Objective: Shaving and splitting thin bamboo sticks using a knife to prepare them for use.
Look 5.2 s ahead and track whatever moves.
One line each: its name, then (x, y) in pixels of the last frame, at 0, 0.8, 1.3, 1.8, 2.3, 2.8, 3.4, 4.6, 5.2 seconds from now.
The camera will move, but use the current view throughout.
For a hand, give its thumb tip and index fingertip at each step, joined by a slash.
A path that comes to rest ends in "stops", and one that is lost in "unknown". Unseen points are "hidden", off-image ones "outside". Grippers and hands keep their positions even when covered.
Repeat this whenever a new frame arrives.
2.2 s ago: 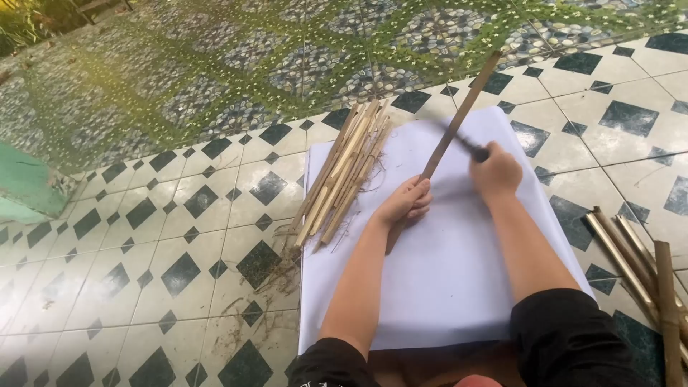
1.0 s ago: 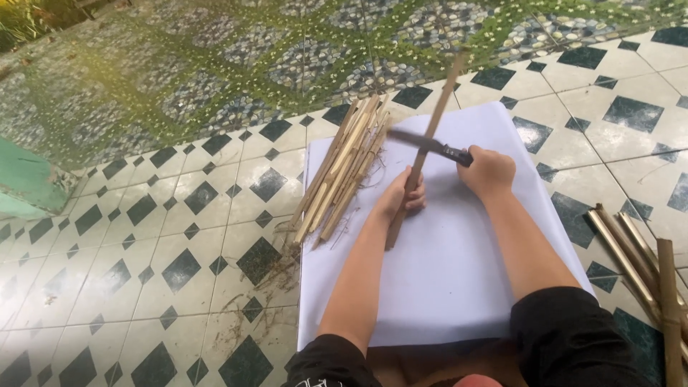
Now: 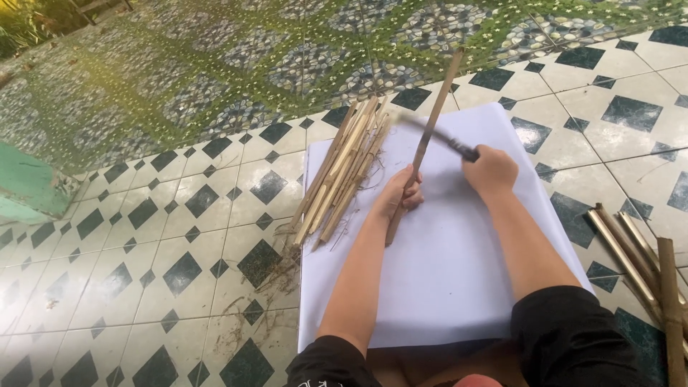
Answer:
black-handled knife: (443, 139) (454, 133) (458, 123) (446, 136) (438, 140) (471, 117) (463, 118) (458, 122) (457, 131)
left hand: (410, 162)/(421, 179) (417, 168)/(419, 180) (415, 168)/(419, 180) (415, 168)/(420, 180) (418, 169)/(424, 180) (416, 168)/(422, 179) (417, 168)/(424, 180) (420, 170)/(424, 181) (422, 172)/(424, 182)
right hand: (475, 158)/(478, 165) (470, 157)/(479, 160) (480, 154)/(487, 159) (477, 156)/(482, 158) (473, 155)/(475, 159) (484, 151)/(490, 155) (480, 149)/(488, 153) stops

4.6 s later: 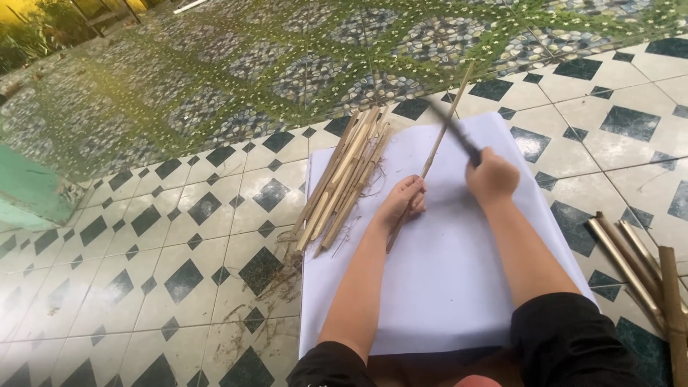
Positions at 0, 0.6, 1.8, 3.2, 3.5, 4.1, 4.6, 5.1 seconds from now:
thin bamboo strip: (431, 156) (433, 156) (419, 164) (439, 176) (473, 185) (428, 188) (379, 178) (364, 170)
black-handled knife: (457, 131) (457, 140) (432, 162) (509, 137) (500, 144) (467, 153) (457, 155) (442, 160)
left hand: (421, 178)/(425, 189) (422, 180)/(425, 190) (412, 182)/(418, 191) (429, 193)/(440, 189) (445, 203)/(458, 208) (438, 190)/(436, 175) (392, 179)/(399, 178) (398, 179)/(404, 177)
right hand: (477, 160)/(484, 164) (477, 160)/(483, 164) (466, 181)/(468, 186) (484, 163)/(481, 161) (490, 164)/(497, 149) (461, 186)/(465, 184) (454, 187)/(459, 183) (439, 195)/(442, 194)

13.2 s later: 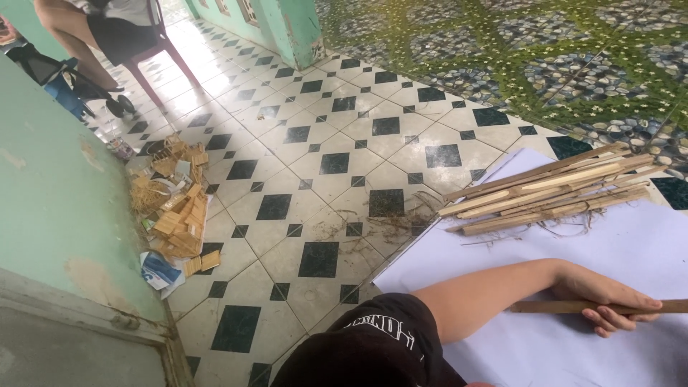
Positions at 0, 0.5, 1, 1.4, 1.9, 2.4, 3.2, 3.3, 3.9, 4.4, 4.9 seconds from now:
thin bamboo strip: (661, 306) outside outside outside outside outside outside outside outside outside outside
left hand: (655, 298)/(627, 319) (662, 296)/(638, 316) (682, 294)/(646, 314) (685, 299)/(646, 316) (687, 312)/(656, 331) outside/(658, 338) (687, 305)/(635, 327) outside/(635, 329) (686, 308)/(633, 329) outside/(634, 334) outside/(639, 337)

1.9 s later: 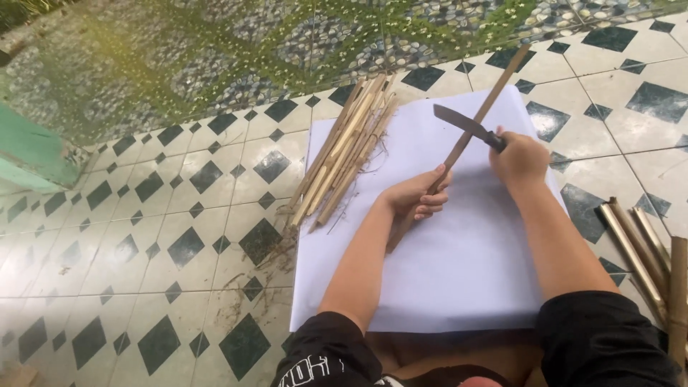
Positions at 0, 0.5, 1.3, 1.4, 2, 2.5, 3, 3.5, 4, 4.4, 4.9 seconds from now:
black-handled knife: (472, 127) (522, 99) (480, 131) (499, 115) (468, 137) (486, 124) (472, 138) (470, 139) (471, 132) (465, 137) (468, 137)
right hand: (503, 130)/(507, 145) (543, 116)/(538, 139) (508, 134)/(512, 147) (513, 132)/(516, 145) (503, 136)/(502, 150) (516, 129)/(516, 146) (504, 135)/(504, 149) stops

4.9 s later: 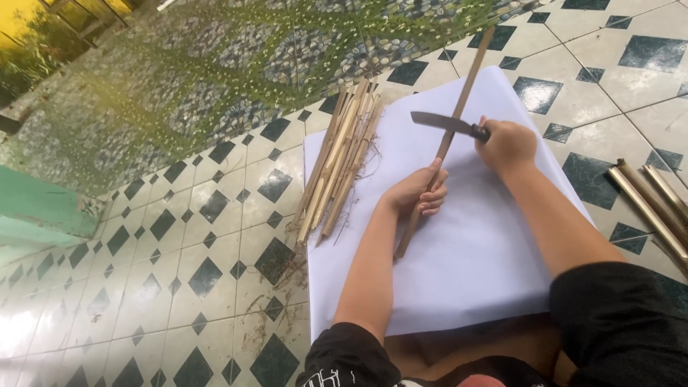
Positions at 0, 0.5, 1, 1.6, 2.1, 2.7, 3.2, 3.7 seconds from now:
thin bamboo strip: (445, 142) (445, 141) (442, 140) (453, 139) (437, 139) (428, 128) (442, 133) (445, 132)
black-handled knife: (453, 125) (453, 121) (448, 121) (496, 84) (445, 114) (441, 128) (459, 113) (470, 101)
left hand: (439, 154)/(432, 189) (441, 153)/(434, 187) (437, 153)/(431, 188) (441, 157)/(432, 188) (419, 146)/(430, 183) (422, 142)/(425, 165) (426, 147)/(430, 171) (425, 149)/(430, 174)
right hand: (486, 119)/(489, 135) (488, 116)/(492, 131) (485, 115)/(488, 129) (516, 98)/(520, 119) (473, 126)/(487, 117) (474, 132)/(482, 132) (478, 114)/(487, 129) (484, 109)/(489, 123)

